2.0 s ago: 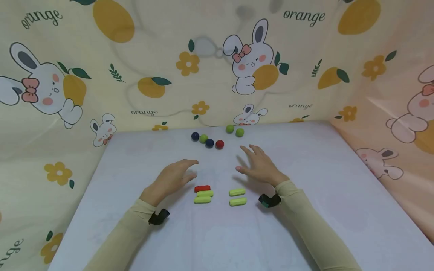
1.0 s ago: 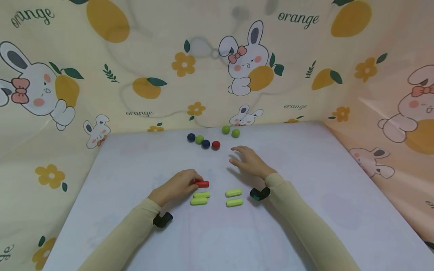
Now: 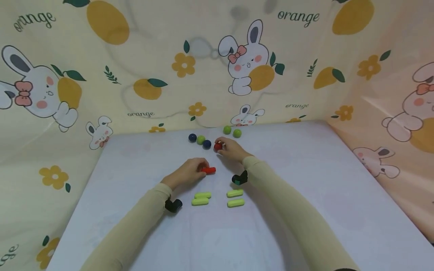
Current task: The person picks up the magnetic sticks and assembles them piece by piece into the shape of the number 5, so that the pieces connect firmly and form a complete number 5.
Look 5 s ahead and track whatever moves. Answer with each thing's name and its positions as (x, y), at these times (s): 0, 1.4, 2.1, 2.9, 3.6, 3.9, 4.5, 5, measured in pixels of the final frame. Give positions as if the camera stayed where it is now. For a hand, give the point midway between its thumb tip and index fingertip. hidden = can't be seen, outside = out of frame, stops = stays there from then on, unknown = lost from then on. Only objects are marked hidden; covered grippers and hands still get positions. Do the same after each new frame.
red magnetic stick: (208, 170) (217, 163) stops
red magnetic ball: (218, 147) (228, 160) stops
dark blue magnetic ball: (207, 145) (207, 145) (207, 145) (207, 145) (206, 144) (206, 145) (205, 154) (200, 155)
left hand: (212, 172) (219, 165) (210, 163) (207, 154) (211, 145) (212, 147) (210, 153) (205, 154)
right hand: (221, 147) (230, 161) stops

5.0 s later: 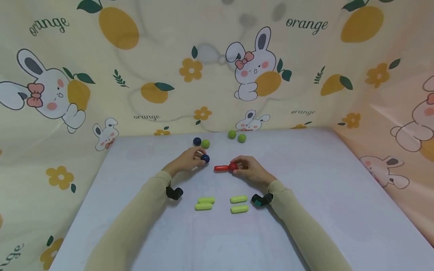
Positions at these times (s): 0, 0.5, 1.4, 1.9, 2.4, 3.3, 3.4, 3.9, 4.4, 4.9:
dark blue magnetic ball: (205, 159) (201, 163) (207, 167) (209, 167) (210, 167) (213, 162) stops
left hand: (210, 158) (207, 164) (213, 167) (215, 167) (215, 168) (219, 161) (219, 159) (216, 158) (207, 151) (200, 140)
right hand: (235, 168) (235, 167) (236, 167) (236, 166) (235, 166) (237, 160) stops

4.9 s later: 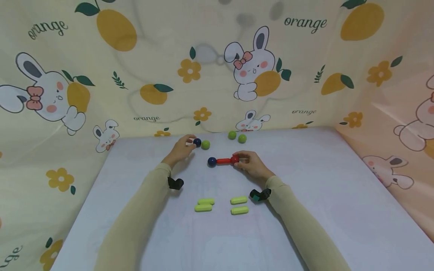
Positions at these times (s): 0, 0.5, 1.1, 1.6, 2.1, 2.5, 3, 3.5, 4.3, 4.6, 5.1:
yellow-green magnetic stick: (206, 202) (206, 202) (206, 202) (206, 202) (206, 202) (206, 202) (206, 202) (205, 201) (210, 188) (212, 181) (213, 176)
left hand: (200, 141) (203, 142) (200, 141) (196, 143) (197, 153) (203, 164) (214, 192) (212, 201) (215, 188) (217, 181) (218, 177)

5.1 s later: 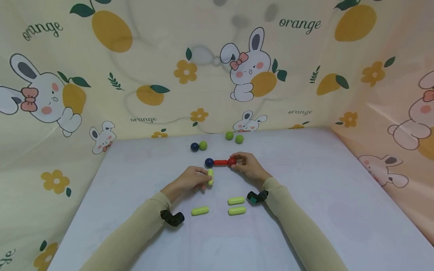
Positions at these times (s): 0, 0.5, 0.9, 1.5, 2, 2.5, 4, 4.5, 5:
left hand: (215, 177) (214, 175) (214, 174) (214, 173) (214, 173) (213, 172) (195, 153) (192, 147) (199, 145)

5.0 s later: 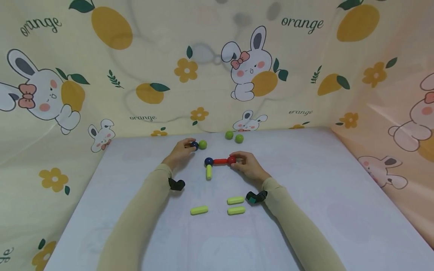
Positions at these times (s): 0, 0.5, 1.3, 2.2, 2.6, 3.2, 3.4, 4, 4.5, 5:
dark blue magnetic ball: (194, 146) (192, 149) (191, 154) (201, 170) (203, 180) (206, 184) stops
left hand: (199, 144) (198, 149) (198, 153) (208, 169) (210, 179) (212, 184) stops

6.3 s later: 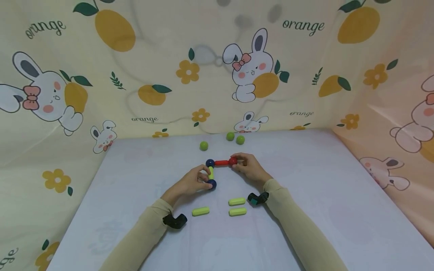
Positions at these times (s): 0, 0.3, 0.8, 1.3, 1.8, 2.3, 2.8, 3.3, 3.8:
yellow-green magnetic stick: (237, 202) (237, 202) (237, 202) (237, 202) (237, 202) (237, 202) (236, 200) (233, 184) (229, 181)
right hand: (235, 161) (235, 161) (236, 161) (238, 157) (243, 163) (240, 196) (239, 200) (237, 183) (231, 181)

